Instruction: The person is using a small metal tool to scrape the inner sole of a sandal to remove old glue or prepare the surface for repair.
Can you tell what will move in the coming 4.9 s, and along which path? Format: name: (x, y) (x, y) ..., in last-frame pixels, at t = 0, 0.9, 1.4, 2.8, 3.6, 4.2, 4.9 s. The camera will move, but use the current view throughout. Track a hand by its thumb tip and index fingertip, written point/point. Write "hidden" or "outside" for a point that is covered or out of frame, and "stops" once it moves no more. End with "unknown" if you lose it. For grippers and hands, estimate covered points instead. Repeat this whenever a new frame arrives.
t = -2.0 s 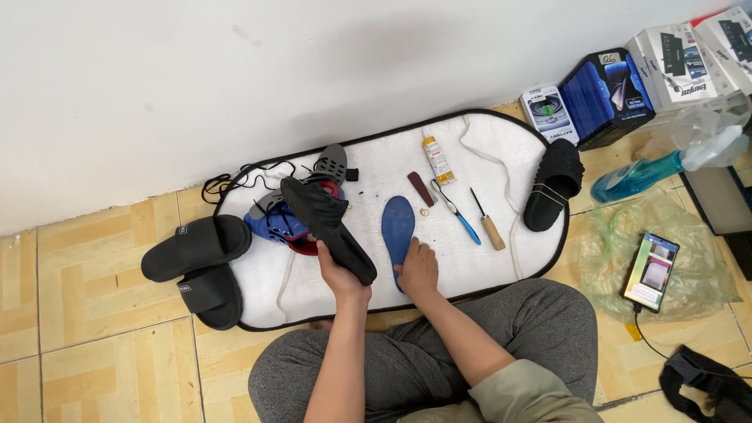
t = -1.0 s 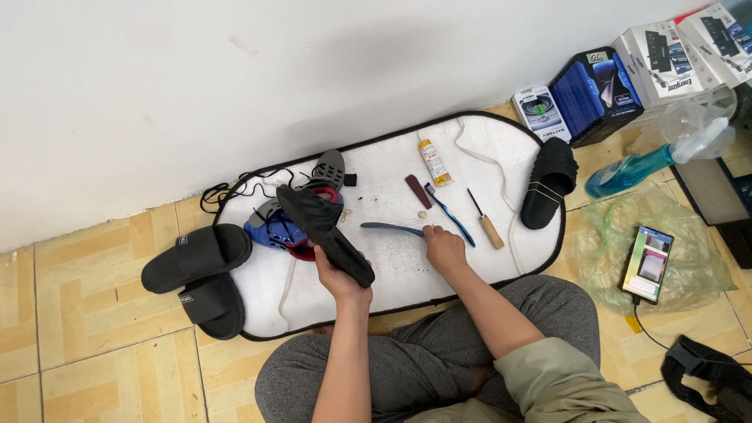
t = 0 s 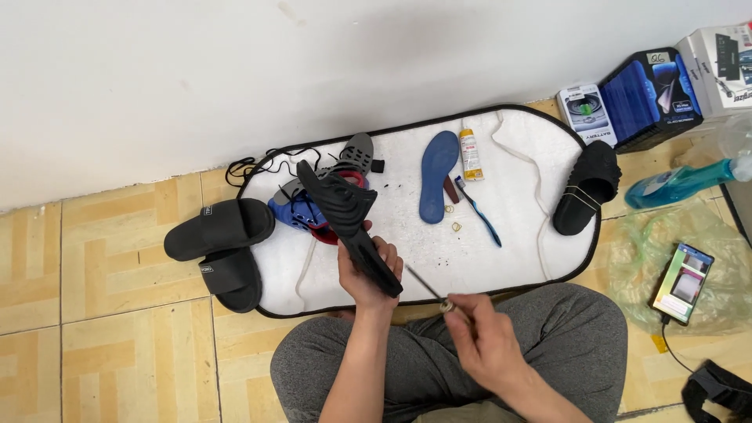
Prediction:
black textured slide sandal: (350, 228) (346, 229) (347, 229) (361, 231) (366, 233) stops
metal awl with wooden handle: (444, 303) (431, 324) (431, 325) (427, 320) (438, 328) (435, 332) (431, 328)
left hand: (341, 240)/(369, 220) (337, 241)/(365, 222) (338, 242)/(364, 222) (349, 243)/(383, 246) (358, 243)/(385, 225) (363, 244)/(386, 225) (366, 246)/(389, 225)
right hand: (449, 317)/(451, 303) (441, 341)/(446, 324) (441, 344)/(443, 329) (435, 336)/(436, 319) (447, 344)/(441, 327) (445, 347)/(439, 333) (440, 343)/(434, 330)

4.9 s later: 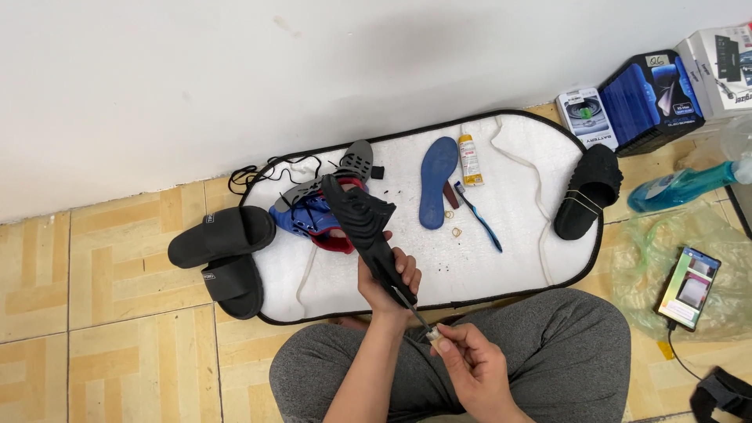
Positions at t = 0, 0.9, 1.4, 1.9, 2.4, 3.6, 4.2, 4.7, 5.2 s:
black textured slide sandal: (369, 240) (374, 238) (381, 240) (376, 239) (384, 241) (382, 228) (377, 218) stops
metal awl with wooden handle: (431, 333) (428, 324) (424, 311) (422, 309) (426, 311) (421, 284) (421, 275) (425, 272) (425, 283)
left hand: (366, 251)/(389, 230) (370, 248)/(396, 231) (370, 249)/(399, 233) (368, 248)/(394, 232) (373, 249)/(401, 234) (369, 242)/(394, 245) (364, 220)/(370, 220) (368, 229)/(383, 222) (363, 233)/(381, 231)
right hand: (440, 347)/(435, 335) (437, 336)/(431, 325) (432, 324)/(427, 314) (431, 322)/(424, 311) (436, 324)/(428, 312) (429, 291)/(423, 286) (427, 280)/(424, 280) (428, 281)/(429, 273) (429, 296)/(431, 282)

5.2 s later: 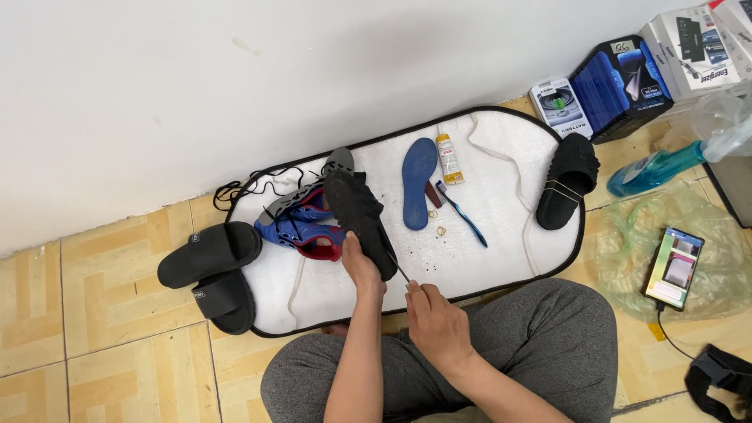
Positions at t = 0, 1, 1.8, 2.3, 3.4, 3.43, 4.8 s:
black textured slide sandal: (361, 223) (366, 226) (354, 223) (368, 227) (368, 226) (369, 226) (375, 232)
metal awl with wooden handle: (409, 283) (408, 274) (411, 285) (414, 275) (414, 278) (416, 282) (420, 301)
left hand: (347, 237)/(366, 233) (353, 239)/(371, 235) (340, 237)/(353, 229) (356, 241)/(374, 240) (355, 234)/(361, 233) (354, 237)/(363, 233) (362, 241)/(385, 239)
right hand: (413, 296)/(415, 282) (412, 283)/(415, 270) (413, 296)/(415, 284) (415, 285)/(418, 274) (409, 284)/(415, 276) (412, 290)/(418, 280) (423, 314)/(425, 301)

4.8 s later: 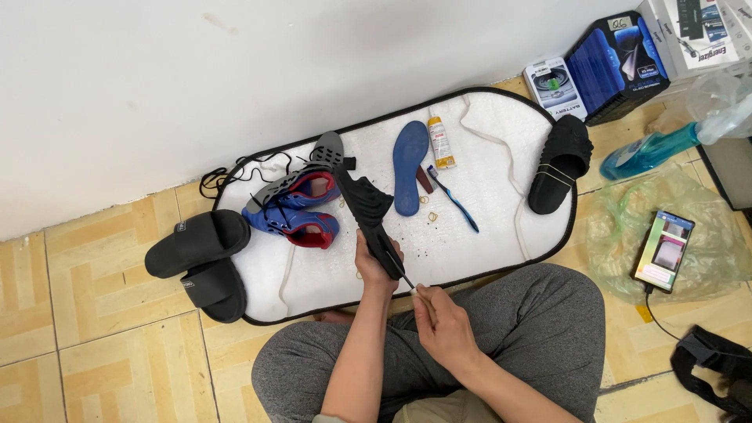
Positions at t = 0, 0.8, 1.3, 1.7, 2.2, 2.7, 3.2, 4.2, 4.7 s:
black textured slide sandal: (370, 221) (336, 236) (332, 247) (325, 249) (331, 245) (333, 248) (337, 243) (360, 232) (355, 234)
metal awl with wooden handle: (415, 290) (430, 297) (405, 312) (398, 317) (402, 316) (391, 307) (401, 300) (422, 284) (419, 288)
left hand: (357, 230)/(380, 228) (344, 244)/(341, 216) (288, 251)/(340, 219) (309, 247)/(333, 224) (312, 244)/(338, 229) (314, 247)/(342, 233) (321, 247)/(357, 242) (343, 235)/(363, 229) (335, 238)/(363, 232)
right hand: (418, 304)/(421, 291) (440, 313)/(436, 302) (414, 321)/(409, 315) (409, 327)/(403, 319) (410, 324)/(405, 321) (396, 317)/(394, 311) (408, 309)/(408, 300) (423, 290)/(423, 289) (423, 296)/(422, 298)

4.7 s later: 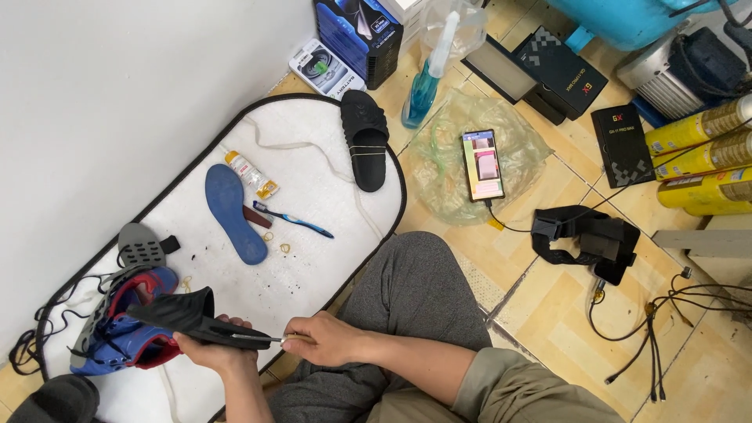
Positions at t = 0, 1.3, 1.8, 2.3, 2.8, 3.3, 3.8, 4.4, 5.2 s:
metal awl with wooden handle: (282, 340) (274, 340) (278, 344) (275, 340) (254, 354) (269, 355) (279, 352) (278, 358) (278, 360)
left hand: (174, 341)/(206, 313) (178, 336)/(211, 314) (165, 345)/(200, 316) (180, 334)/(206, 316) (171, 339)/(200, 322) (169, 339)/(192, 320) (164, 338)/(186, 321) (157, 343)/(190, 320) (168, 336)/(191, 304)
right hand: (288, 346)/(292, 347) (279, 343)/(282, 350) (283, 347)/(287, 354) (280, 344)/(283, 350) (263, 360)/(263, 347) (278, 362)/(275, 346) (287, 360)/(289, 346) (287, 366)/(287, 348) (286, 369)/(285, 350)

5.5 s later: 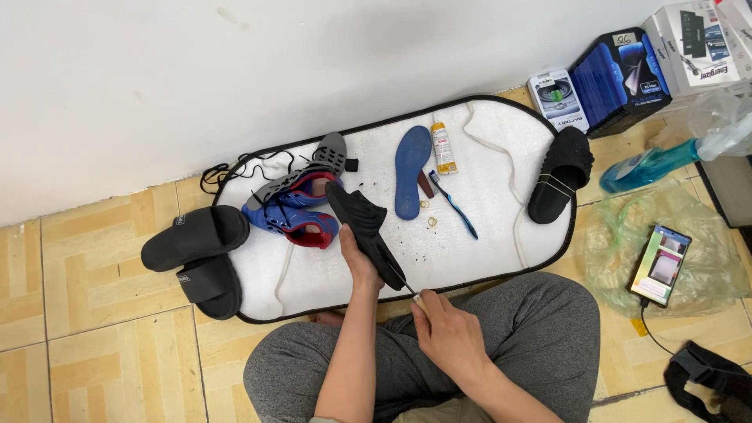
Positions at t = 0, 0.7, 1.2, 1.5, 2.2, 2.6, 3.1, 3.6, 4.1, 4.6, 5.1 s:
left hand: (342, 230)/(362, 225) (336, 227)/(356, 218) (326, 230)/(359, 231) (328, 230)/(360, 230) (337, 230)/(367, 231) (337, 228)/(354, 221) (346, 229)/(366, 222) (349, 232)/(371, 229) (353, 232)/(374, 228) (351, 232)/(371, 228) (345, 229)/(364, 223)

